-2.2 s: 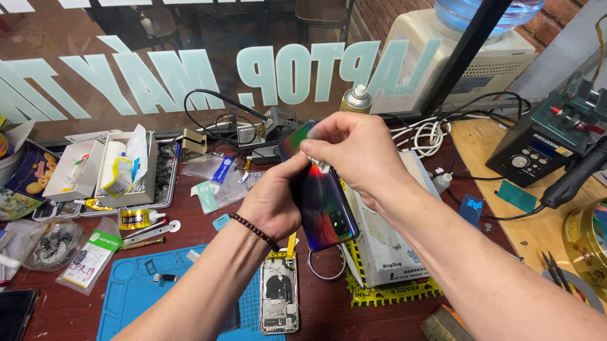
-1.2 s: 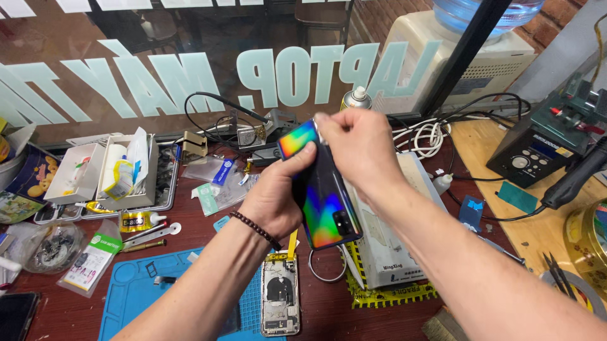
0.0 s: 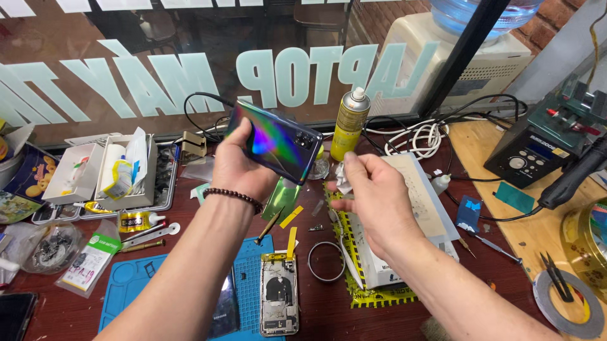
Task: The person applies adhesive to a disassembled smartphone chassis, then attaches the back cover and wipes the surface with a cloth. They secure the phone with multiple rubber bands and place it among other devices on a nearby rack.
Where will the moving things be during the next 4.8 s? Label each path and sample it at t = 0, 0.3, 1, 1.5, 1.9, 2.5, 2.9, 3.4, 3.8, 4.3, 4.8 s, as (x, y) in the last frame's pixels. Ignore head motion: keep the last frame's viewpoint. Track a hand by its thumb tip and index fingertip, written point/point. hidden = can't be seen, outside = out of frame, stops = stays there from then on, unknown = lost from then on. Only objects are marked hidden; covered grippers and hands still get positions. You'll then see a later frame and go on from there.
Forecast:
dark iridescent Samsung smartphone: (275, 143) (310, 158) (309, 185) (315, 178) (315, 171) (306, 189) (313, 189) (287, 164) (323, 190) (318, 195) (308, 175)
small white cloth: (342, 180) (359, 168) (359, 85) (349, 99) (340, 114) (321, 143) (325, 124) (327, 189) (329, 131) (319, 140) (326, 138)
left hand: (246, 118)/(266, 114) (285, 151)/(293, 150) (305, 154)/(316, 152) (312, 156)/(321, 152) (310, 153)/(319, 146) (303, 160)/(313, 152) (300, 152)/(311, 147) (261, 135)/(287, 136) (317, 147)/(329, 148) (318, 156)/(327, 152) (289, 138)/(304, 140)
right hand: (343, 161)/(332, 174) (366, 149)/(363, 156) (355, 84)/(357, 78) (351, 95)/(354, 90) (350, 92)/(353, 89) (311, 132)/(310, 131) (324, 115)/(321, 117) (325, 175)/(325, 179) (325, 112)/(323, 112) (313, 125)/(314, 132) (326, 126)/(323, 133)

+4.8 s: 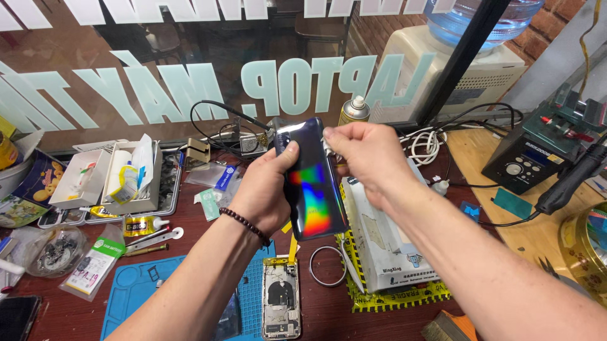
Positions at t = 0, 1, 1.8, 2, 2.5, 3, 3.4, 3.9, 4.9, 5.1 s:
dark iridescent Samsung smartphone: (310, 179) (291, 162) (305, 189) (291, 198) (208, 252) outside outside outside outside outside
small white cloth: (328, 144) (342, 187) (287, 210) (280, 200) (196, 189) hidden hidden hidden hidden hidden
left hand: (292, 144)/(307, 146) (262, 136)/(301, 134) (268, 145)/(323, 162) (257, 153)/(311, 170) (156, 205)/(229, 208) outside outside outside outside outside
right hand: (327, 132)/(325, 140) (348, 173)/(344, 176) (286, 196)/(282, 188) (279, 191)/(274, 184) (192, 185)/(190, 181) (98, 261)/(106, 253) outside outside outside outside

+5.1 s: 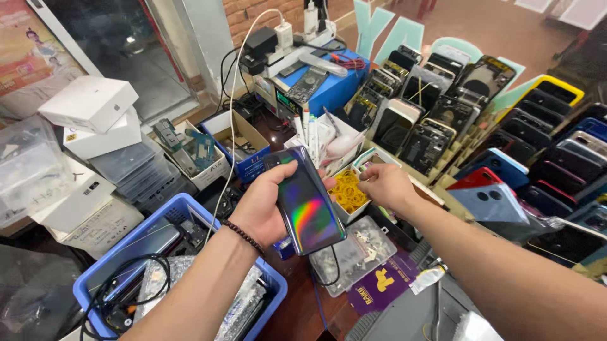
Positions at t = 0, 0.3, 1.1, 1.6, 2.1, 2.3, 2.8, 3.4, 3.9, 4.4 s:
dark iridescent Samsung smartphone: (303, 200) (288, 185) (319, 198) (342, 186) (309, 137) (303, 158) (276, 160) (295, 197) (298, 202) (307, 204)
yellow rubber band: hidden hidden (342, 144) (354, 136) (320, 133) (316, 155) (287, 161) (306, 201) (309, 204) (317, 211)
left hand: (294, 164)/(320, 169) (282, 149)/(306, 160) (326, 164)/(347, 171) (340, 136)/(356, 150) (280, 102)/(306, 107) (273, 130)/(295, 133) (252, 131)/(276, 134) (286, 164)/(298, 171) (293, 174)/(304, 179) (304, 175)/(313, 174)
right hand: (362, 187)/(363, 181) (350, 192)/(349, 188) (351, 147)/(351, 155) (360, 138)/(357, 143) (327, 209)/(320, 170) (330, 219)/(317, 197) (350, 190)/(348, 177) (351, 191)/(347, 183) (356, 190)/(360, 195) (365, 188)/(366, 194)

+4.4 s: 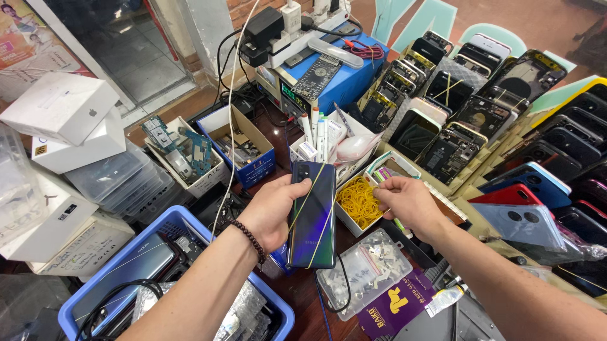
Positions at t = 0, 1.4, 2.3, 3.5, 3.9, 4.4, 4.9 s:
dark iridescent Samsung smartphone: (312, 215) (326, 141) (344, 159) (367, 208) (373, 192) (403, 158) (381, 184)
yellow rubber band: (323, 223) (345, 136) (360, 163) (380, 227) (381, 216) (412, 159) (385, 215)
yellow rubber band: (374, 196) (332, 172) (337, 168) (351, 220) (360, 206) (400, 160) (378, 192)
left hand: (309, 182)/(320, 181) (314, 98)/(336, 103) (307, 116)/(325, 111) (356, 141)/(373, 142) (376, 178)/(390, 183) (415, 189)/(421, 146) (370, 156)/(399, 169)
right hand: (376, 192)/(376, 198) (370, 271)/(365, 236) (381, 216)/(380, 177) (397, 142)/(382, 150) (426, 124)/(408, 127) (433, 123)/(415, 118) (421, 113)/(400, 118)

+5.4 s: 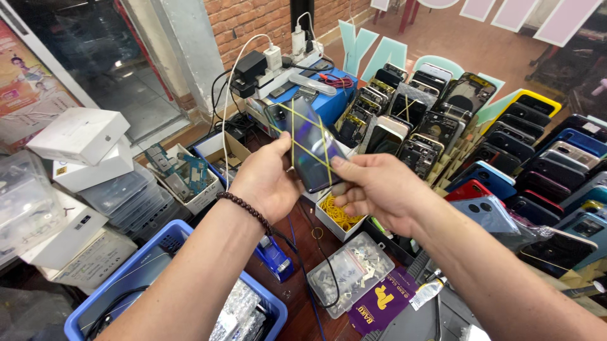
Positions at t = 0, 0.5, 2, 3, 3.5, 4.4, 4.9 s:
dark iridescent Samsung smartphone: (308, 144) (316, 158) (303, 147) (319, 176) (306, 230) (293, 220) (300, 225)
yellow rubber band: (324, 147) (328, 158) (307, 169) (316, 164) (291, 241) (280, 213) (288, 215)
yellow rubber band: (309, 152) (313, 165) (289, 129) (307, 191) (310, 249) (296, 230) (303, 237)
left hand: (284, 131)/(302, 135) (316, 181)/(314, 188) (261, 120)/(270, 111) (293, 171)/(296, 167) (319, 213)/(324, 208) (292, 183)/(298, 187) (305, 184)/(308, 191)
right hand: (332, 158)/(328, 176) (340, 164)/(334, 184) (341, 166)/(330, 158) (353, 158)/(339, 157) (331, 182)/(326, 185) (343, 209)/(344, 208) (353, 200)/(354, 200)

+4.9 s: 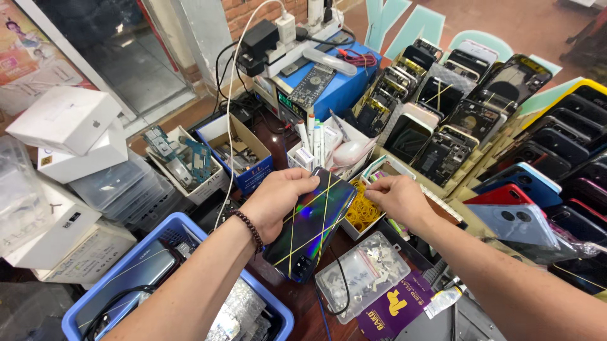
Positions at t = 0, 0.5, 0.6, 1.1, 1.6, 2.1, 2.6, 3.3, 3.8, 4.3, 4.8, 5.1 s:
dark iridescent Samsung smartphone: (311, 224) (321, 221) (322, 221) (287, 186) (299, 230) (316, 223) (297, 210) (303, 211) (332, 208) (310, 253) (306, 188) (298, 163)
yellow rubber band: (298, 212) (301, 212) (301, 212) (270, 187) (282, 222) (298, 208) (287, 198) (292, 197) (318, 196) (289, 235) hidden hidden
yellow rubber band: (313, 238) (315, 238) (316, 239) (290, 186) (301, 235) (316, 234) (300, 223) (306, 224) (332, 217) (310, 257) hidden hidden
yellow rubber band: (363, 192) (342, 156) (342, 162) (314, 120) (339, 182) (341, 172) (308, 169) (313, 170) (349, 158) (360, 207) hidden hidden
yellow rubber band: hidden hidden hidden hidden hidden hidden hidden (365, 201) (368, 175) (416, 153) (382, 159) (369, 167)
left hand: (318, 178)/(321, 186) (338, 179)/(339, 158) (341, 180)/(344, 175) (293, 117)/(310, 121) (322, 173)/(335, 178) (321, 163)/(327, 166) (298, 190)/(301, 191) (304, 190)/(310, 193) (329, 181)/(343, 187) (313, 223)/(344, 226) (304, 165)/(321, 173) (290, 134)/(314, 140)
right hand: (369, 194)/(369, 194) (353, 158)/(350, 166) (357, 162)/(353, 169) (430, 181)/(444, 208) (382, 201)/(357, 155) (362, 183)/(356, 166) (360, 210)/(359, 202) (366, 204)/(372, 203) (349, 185)/(340, 178) (461, 110)/(436, 128) (421, 164)/(397, 183) (412, 189)/(421, 220)

